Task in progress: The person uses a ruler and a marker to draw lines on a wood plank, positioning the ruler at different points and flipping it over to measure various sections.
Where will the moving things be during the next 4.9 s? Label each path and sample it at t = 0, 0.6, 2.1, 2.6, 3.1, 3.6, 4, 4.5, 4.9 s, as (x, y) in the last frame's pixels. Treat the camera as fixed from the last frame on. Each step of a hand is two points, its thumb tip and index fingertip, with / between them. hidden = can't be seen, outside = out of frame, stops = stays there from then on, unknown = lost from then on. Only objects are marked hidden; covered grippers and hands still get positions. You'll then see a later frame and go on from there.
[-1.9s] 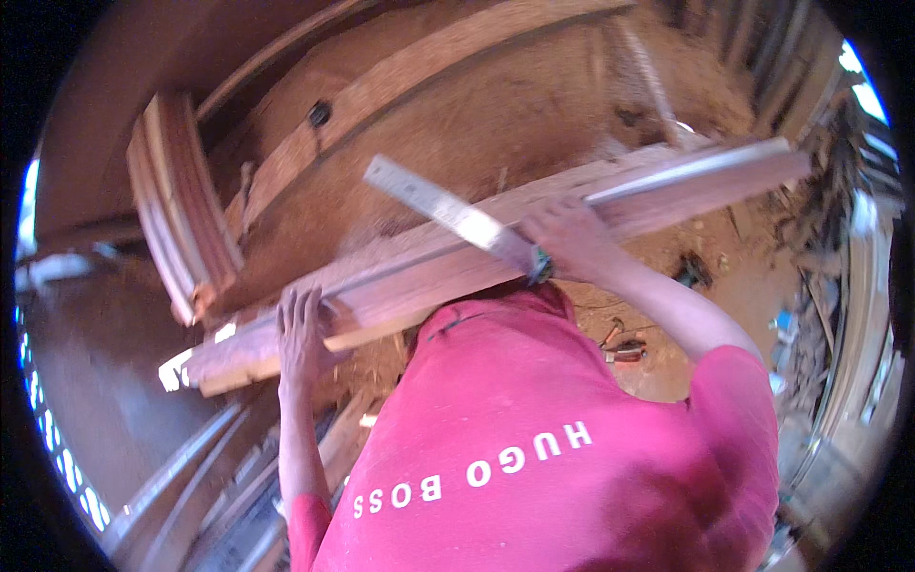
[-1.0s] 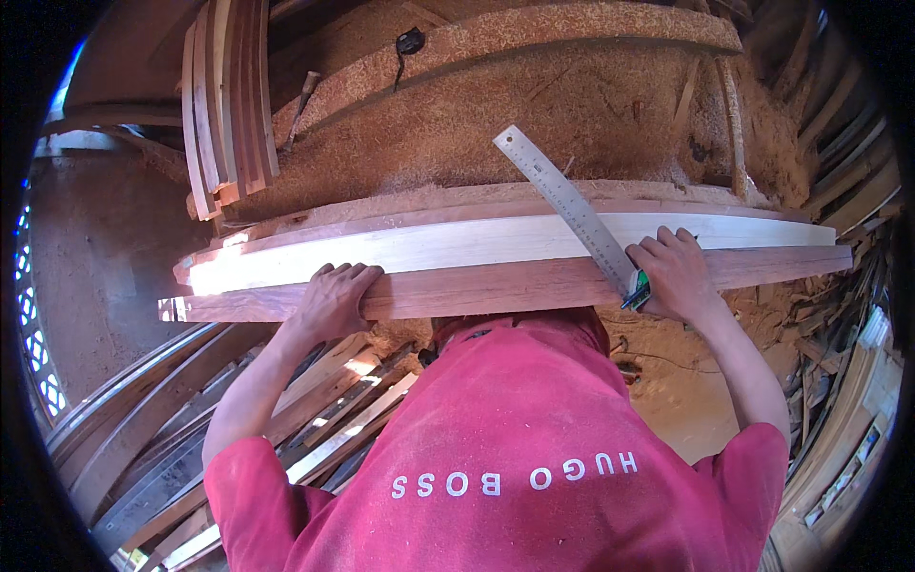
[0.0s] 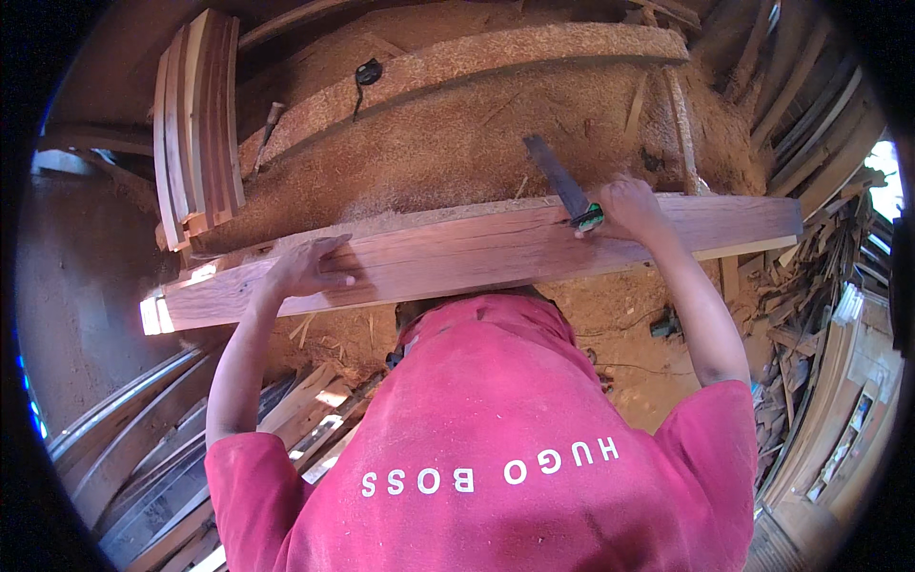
long reddish-brown wood plank: (472, 252) (517, 246) (731, 239) stops
metal try square ruler with green handle: (563, 183) (563, 184) (650, 266) (598, 299) (621, 275) (650, 271) (705, 259) (792, 293) (778, 237)
left hand: (345, 290)/(342, 245) (434, 228)/(413, 235) (421, 270)/(398, 227) (405, 328)/(365, 291) (393, 316)/(363, 279) (419, 257)/(398, 244) (646, 196)/(636, 175) (781, 282)/(782, 267) (774, 210)/(770, 205)
right hand: (583, 237)/(609, 202) (573, 225)/(589, 217) (606, 290)/(624, 289) (588, 347)/(599, 346) (610, 344)/(612, 340) (646, 334)/(645, 331) (697, 318)/(697, 311) (763, 272)/(776, 272) (802, 265)/(792, 261)

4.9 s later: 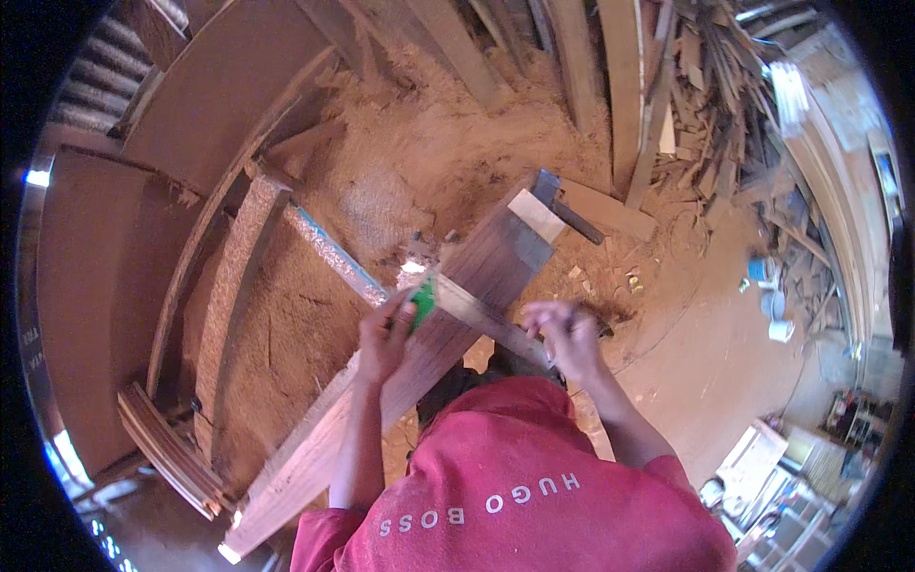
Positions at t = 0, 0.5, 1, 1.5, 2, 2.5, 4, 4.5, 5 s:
metal try square ruler with green handle: (472, 310) (497, 275) (511, 245) (517, 236) (517, 233) (517, 233) (518, 234) stops
black marker pen: hidden (619, 229) (586, 232) (564, 228) (569, 228) (561, 229) (563, 233) (604, 271) (538, 202)
left hand: (411, 306)/(415, 293) (441, 261)/(431, 249) (495, 251)/(469, 220) (501, 247)/(473, 216) stops
right hand: (542, 316)/(528, 315) (611, 207)/(589, 234) (578, 216)/(565, 230) (541, 231)/(544, 220) (544, 231)/(548, 220) (539, 234)/(543, 221) (546, 237)/(544, 223) (584, 273)/(582, 260) (514, 210)/(512, 201)

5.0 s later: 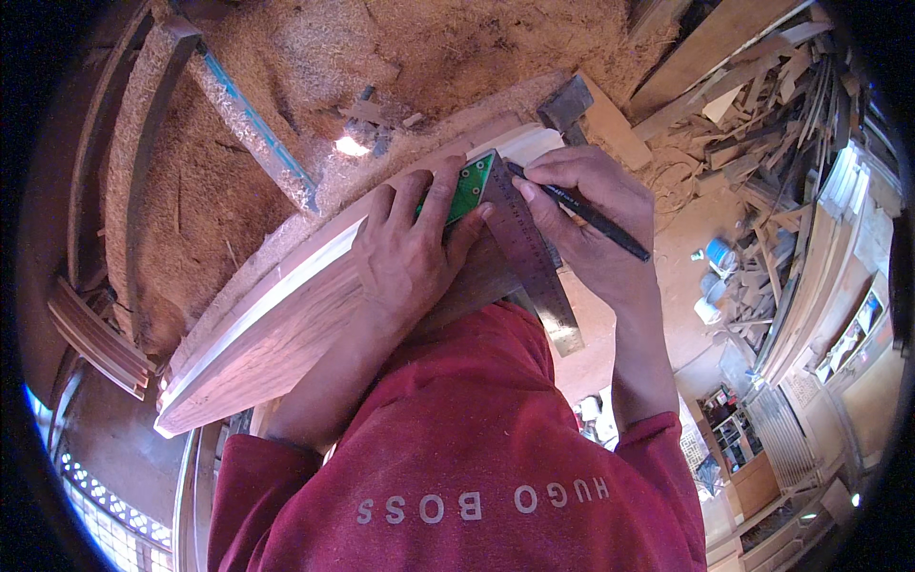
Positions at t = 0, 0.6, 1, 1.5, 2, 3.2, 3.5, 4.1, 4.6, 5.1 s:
metal try square ruler with green handle: (518, 233) (520, 234) (521, 234) (518, 238) (413, 328) (347, 311) stops
black marker pen: (579, 210) (615, 308) (583, 174) (614, 344) (637, 355) (425, 348) (415, 345) (408, 342) (403, 341) (418, 370)
left hand: (484, 212)/(459, 158) (482, 210)/(454, 155) (484, 211)/(457, 156) (478, 210)/(455, 157) (381, 321)/(341, 295) (336, 313)/(311, 266) (338, 310)/(312, 263) stops
right hand: (534, 199)/(538, 181) (581, 294)/(585, 281) (528, 176)/(533, 159) (589, 321)/(601, 316) (632, 322)/(622, 309) (399, 320)/(404, 308) (387, 319)/(391, 308) (382, 314)/(386, 307) (378, 314)/(380, 305) (395, 338)/(394, 332)

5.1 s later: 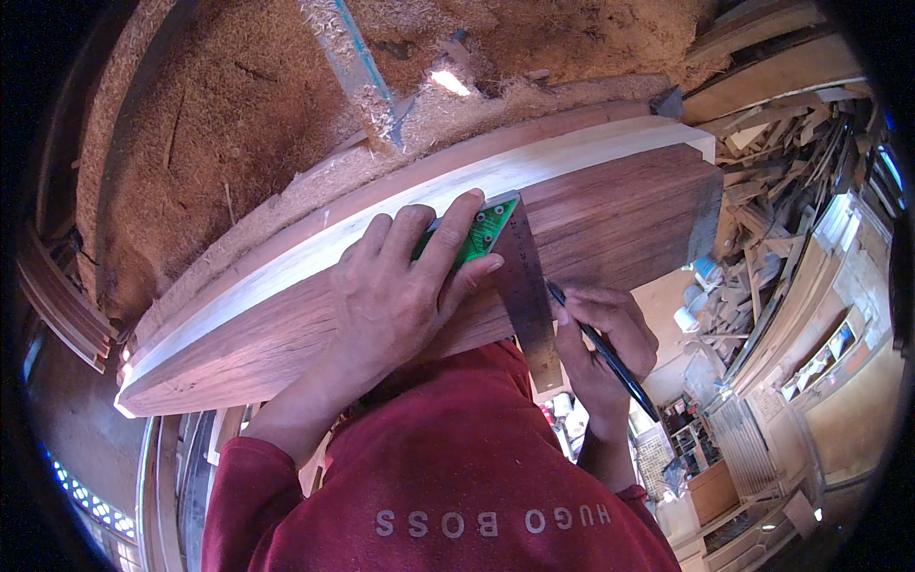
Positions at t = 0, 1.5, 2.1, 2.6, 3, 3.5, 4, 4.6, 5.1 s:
metal try square ruler with green handle: (520, 269) (505, 276) (512, 274) (512, 273) (511, 272) (509, 274) (507, 278) (430, 407) (233, 367)
black marker pen: (603, 350) (600, 333) (594, 323) (588, 316) (586, 315) (599, 357) (587, 348) (625, 383) (480, 433)
left hand: (489, 265)/(473, 196) (472, 269)/(451, 200) (478, 267)/(458, 196) (473, 269)/(457, 197) (473, 267)/(457, 199) (472, 266)/(455, 200) (473, 264)/(453, 199) (410, 411)/(394, 399) (194, 358)/(166, 339)
right hand: (561, 312)/(574, 304) (560, 298)/(575, 290) (549, 286)/(565, 276) (539, 279)/(559, 271) (537, 279)/(554, 269) (556, 318)/(568, 310) (546, 314)/(558, 303) (611, 357)/(609, 355) (450, 400)/(458, 400)

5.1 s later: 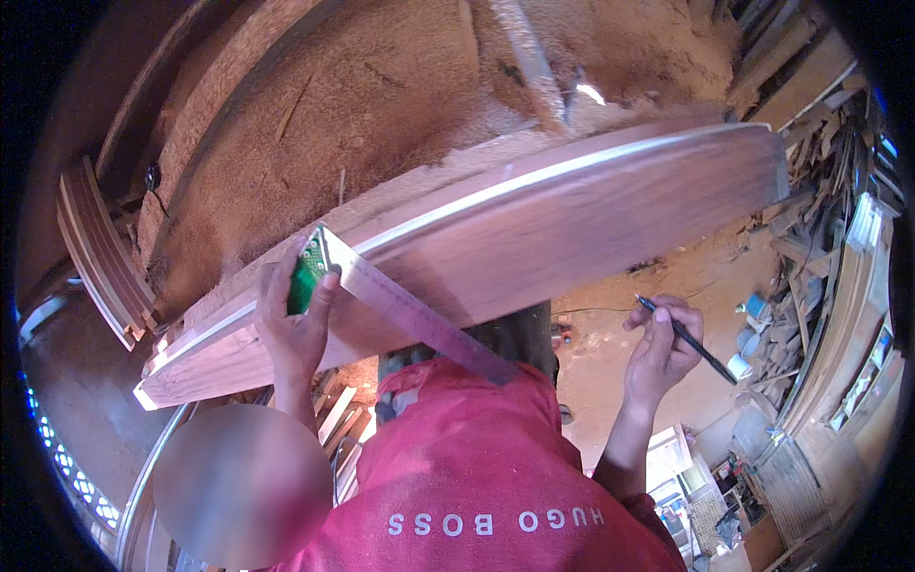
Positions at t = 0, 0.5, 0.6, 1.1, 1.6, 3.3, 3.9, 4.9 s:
metal try square ruler with green handle: (386, 295) (319, 320) (321, 320) stops
black marker pen: (686, 337) (473, 333) (480, 325) (478, 329) (411, 361) (370, 354) (367, 296) (374, 346)
left hand: (331, 274)/(297, 242) (289, 302)/(266, 266) (292, 302)/(271, 268) (296, 297)/(276, 261) (315, 308)/(299, 265) (324, 312)/(306, 264) (322, 311)/(304, 264) (318, 315)/(299, 268)
right hand: (657, 310)/(664, 308) (443, 306)/(450, 296) (451, 296)/(459, 289) (452, 291)/(468, 278) (394, 334)/(404, 320) (356, 326)/(357, 320) (344, 277)/(338, 266) (354, 320)/(360, 311)

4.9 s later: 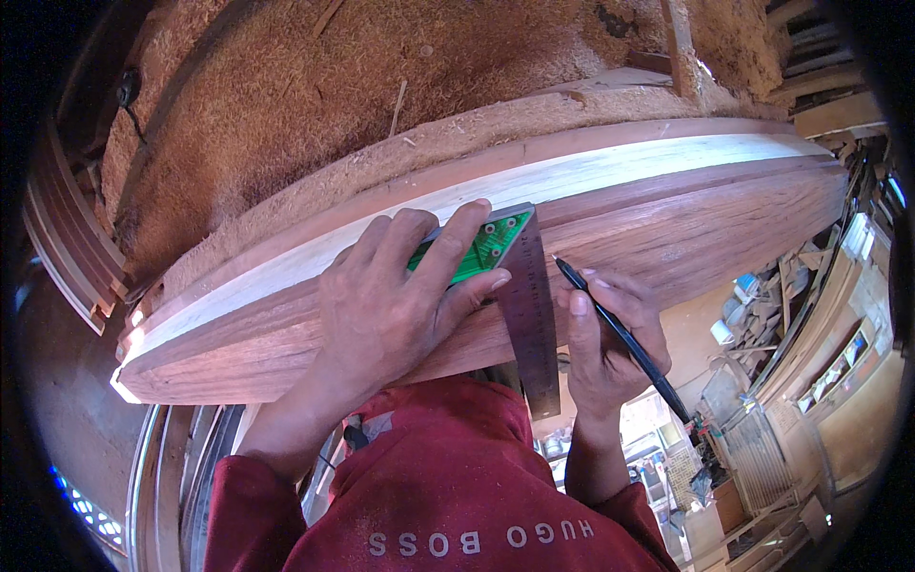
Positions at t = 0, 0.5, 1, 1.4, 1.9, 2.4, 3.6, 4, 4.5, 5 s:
metal try square ruler with green handle: (526, 289) (528, 289) (526, 292) (471, 311) (448, 311) (449, 309) (449, 311) (453, 311) (460, 306) (462, 306)
black marker pen: (623, 336) (612, 338) (635, 333) (666, 323) (570, 364) (557, 357) (574, 358) (608, 323) (575, 349) (559, 355)
left hand: (493, 287)/(476, 208) (495, 283)/(476, 205) (491, 280)/(473, 205) (440, 318)/(405, 241) (415, 300)/(395, 231) (417, 303)/(396, 231) (418, 301)/(397, 233) (422, 302)/(402, 231) (430, 301)/(410, 226) (430, 302)/(409, 227)
right hand: (569, 296)/(591, 285) (562, 294)/(581, 284) (572, 312)/(581, 303) (606, 279)/(625, 268) (513, 328)/(533, 316) (499, 320)/(517, 306) (502, 331)/(506, 312) (546, 290)/(561, 273) (516, 311)/(533, 297) (504, 310)/(519, 299)

